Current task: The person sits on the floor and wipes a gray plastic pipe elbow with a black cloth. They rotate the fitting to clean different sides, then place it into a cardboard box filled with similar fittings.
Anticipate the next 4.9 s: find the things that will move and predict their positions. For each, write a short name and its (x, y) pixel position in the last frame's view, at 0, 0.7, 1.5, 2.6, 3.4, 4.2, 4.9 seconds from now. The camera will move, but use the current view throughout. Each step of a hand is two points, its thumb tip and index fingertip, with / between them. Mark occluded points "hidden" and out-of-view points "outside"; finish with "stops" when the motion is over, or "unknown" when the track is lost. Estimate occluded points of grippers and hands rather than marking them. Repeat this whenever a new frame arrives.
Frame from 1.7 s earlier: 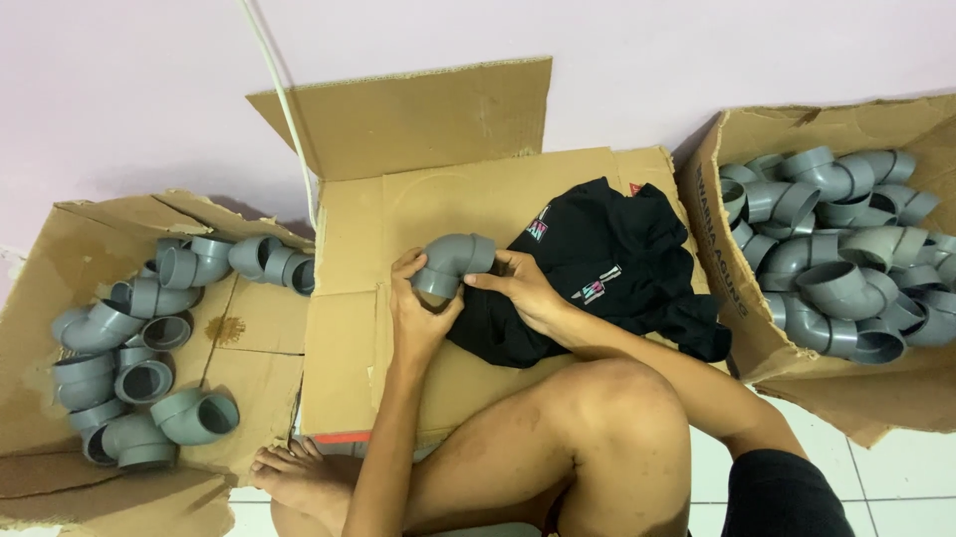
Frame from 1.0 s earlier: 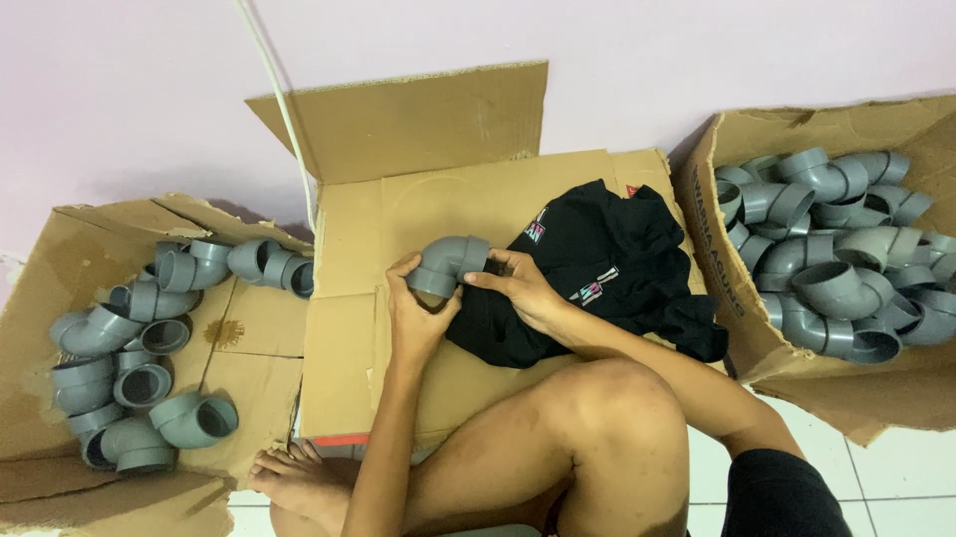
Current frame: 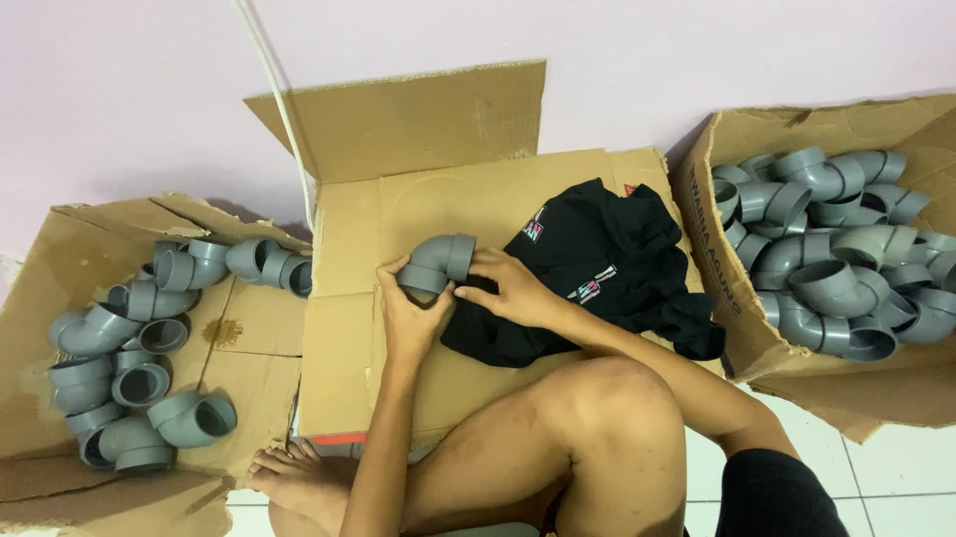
right hand: (451, 288)/(452, 282) (458, 281)/(447, 264) (451, 277)/(467, 276) (476, 256)/(466, 242) (463, 290)/(454, 274) (458, 280)/(448, 268) (461, 280)/(450, 276)

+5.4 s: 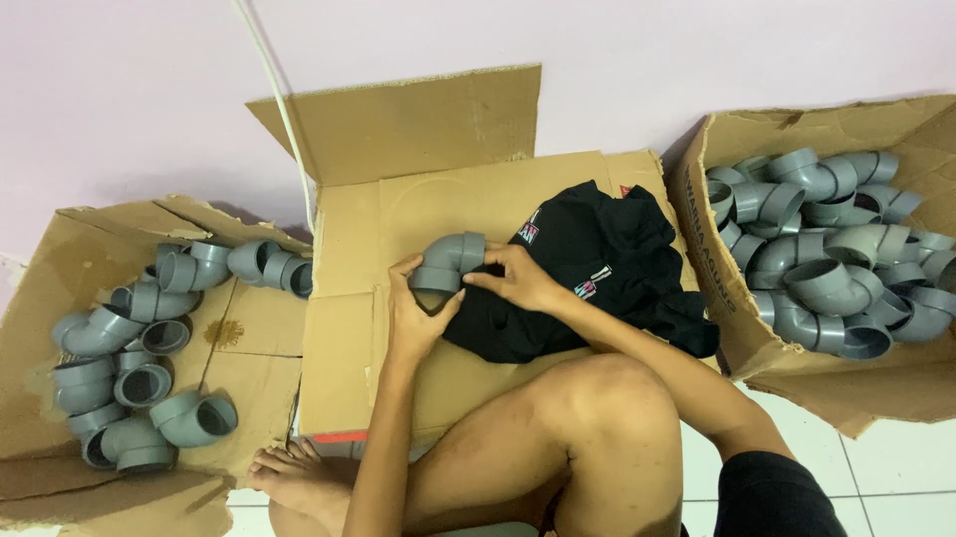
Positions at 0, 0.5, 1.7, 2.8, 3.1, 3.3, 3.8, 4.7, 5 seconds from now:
gray plastic pipe elbow: (445, 260) (446, 285) (437, 291) (429, 281) (433, 277) (432, 283) (444, 276) stops
left hand: (464, 293)/(421, 259) (438, 288)/(417, 250) (451, 281)/(412, 259) (428, 262)/(401, 261) (426, 256)/(407, 258) (418, 255)/(405, 255) (418, 252)/(418, 253) (399, 256)/(415, 248) (398, 251)/(414, 245)
right hand: (460, 276)/(456, 277) (468, 287)/(474, 267) (470, 277)/(468, 267) (468, 288)/(454, 280) (469, 283)/(464, 274) (456, 312)/(446, 312) (459, 294)/(452, 297) (465, 311)/(454, 316) (461, 314)/(467, 324)

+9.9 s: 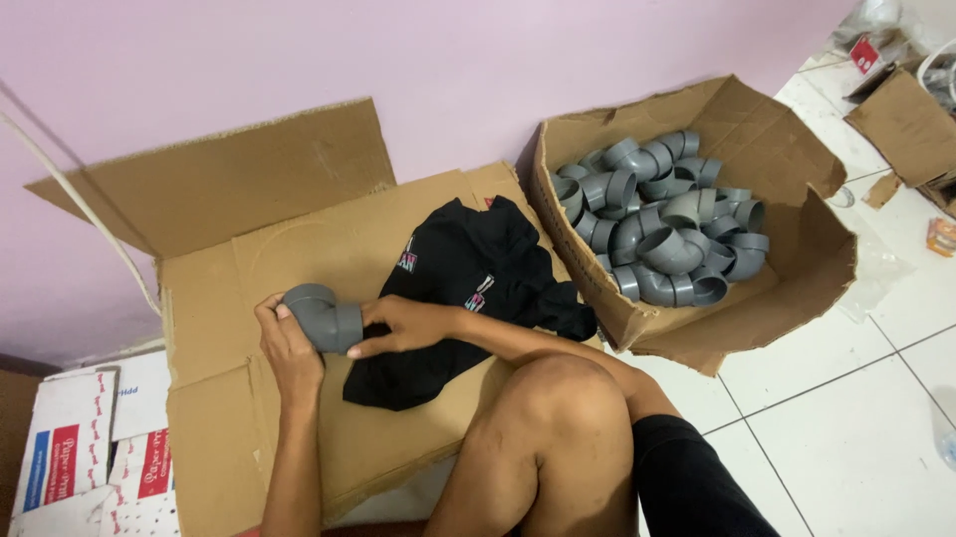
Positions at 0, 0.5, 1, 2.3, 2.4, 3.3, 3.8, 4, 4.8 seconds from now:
gray plastic pipe elbow: (323, 319) (322, 319) (325, 319) (327, 319) (326, 319) (327, 318) (363, 318) (420, 305) (433, 305)
black cloth with printed logo: (465, 292) (464, 293) (464, 294) (465, 293) (464, 293) (465, 291) (484, 291) (515, 286) (519, 284)
left hand: (277, 310)/(288, 298) (277, 307)/(290, 297) (279, 306)/(289, 295) (281, 306)/(292, 294) (280, 306)/(293, 294) (278, 306)/(293, 294) (341, 297)/(304, 296) (410, 289)/(380, 282) (421, 288)/(397, 281)
right hand: (350, 357)/(357, 358) (352, 354)/(353, 358) (352, 356)/(352, 357) (356, 364)/(346, 364) (358, 357)/(355, 360) (353, 361)/(352, 364) (399, 355)/(395, 349) (443, 343)/(440, 336) (453, 348)/(463, 344)

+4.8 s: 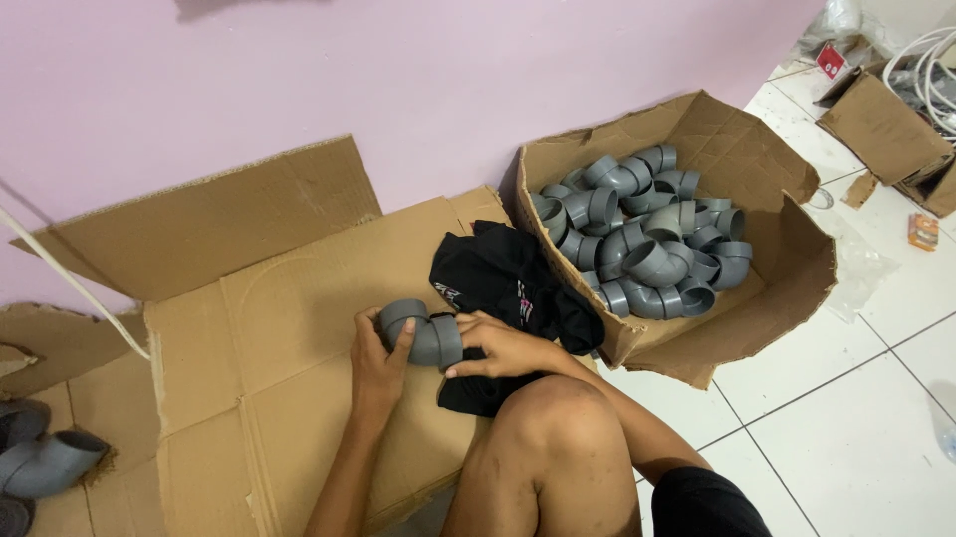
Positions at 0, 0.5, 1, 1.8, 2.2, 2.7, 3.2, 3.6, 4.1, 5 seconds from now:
gray plastic pipe elbow: (421, 334) (421, 335) (421, 335) (421, 336) (420, 337) (420, 335) (429, 312) (431, 314) stops
left hand: (408, 318)/(386, 312) (410, 319)/(386, 312) (408, 319)/(385, 312) (407, 319)/(385, 313) (407, 319)/(383, 312) (406, 317)/(382, 310) (410, 293)/(396, 288) (415, 293)/(400, 285) stops
right hand: (443, 377)/(453, 372) (441, 377)/(448, 371) (442, 377)/(443, 369) (441, 380)/(444, 373) (440, 380)/(439, 374) (440, 379)/(445, 374) (443, 348)/(442, 348) (445, 357)/(441, 348) (447, 358)/(442, 338) (448, 366)/(440, 356)

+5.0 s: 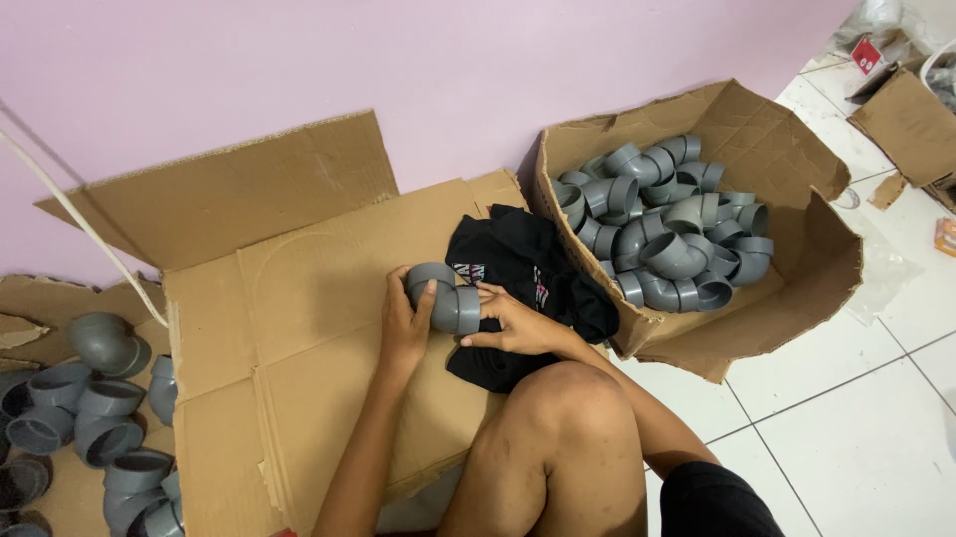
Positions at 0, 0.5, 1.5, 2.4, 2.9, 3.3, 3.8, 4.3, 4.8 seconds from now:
gray plastic pipe elbow: (442, 300) (443, 299) (381, 313) (351, 335) stops
black cloth with printed logo: (524, 291) (525, 291) (533, 283) (486, 296) stops
left hand: (431, 278)/(417, 267) (430, 279)/(416, 268) (357, 298)/(343, 283) (328, 315)/(318, 304) stops
right hand: (460, 346)/(452, 336) (458, 344)/(452, 333) (401, 351)/(406, 341) (372, 376)/(381, 368) (373, 378)/(381, 375) (373, 374)/(382, 369) stops

